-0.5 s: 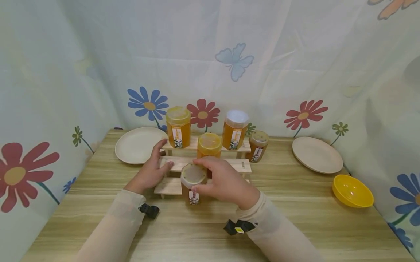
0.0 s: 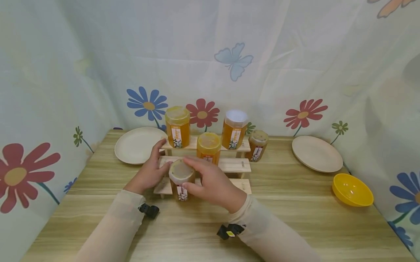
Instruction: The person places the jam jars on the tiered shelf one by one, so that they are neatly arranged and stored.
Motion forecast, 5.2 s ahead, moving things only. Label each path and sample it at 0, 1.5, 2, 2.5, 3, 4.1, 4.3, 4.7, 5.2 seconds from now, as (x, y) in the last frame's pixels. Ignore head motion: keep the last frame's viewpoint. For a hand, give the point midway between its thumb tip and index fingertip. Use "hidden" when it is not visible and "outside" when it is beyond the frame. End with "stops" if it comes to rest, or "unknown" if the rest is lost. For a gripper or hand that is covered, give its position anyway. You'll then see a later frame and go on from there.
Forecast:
amber jam jar with brownish speckled lid: (257, 146) (257, 146) (257, 146) (257, 146) (257, 146) (260, 152) (260, 152) (262, 152) (270, 151)
right hand: (180, 170) (216, 142) (254, 121) (258, 127) (253, 135) (256, 140) (256, 141) (257, 139) (263, 138)

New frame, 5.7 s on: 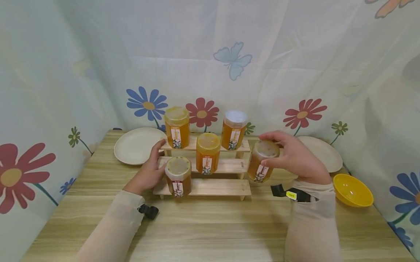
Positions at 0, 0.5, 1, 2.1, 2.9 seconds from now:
amber jam jar with brownish speckled lid: (263, 161) (248, 172) (238, 180) (234, 178) (234, 178)
right hand: (255, 149) (240, 161) (231, 168) stops

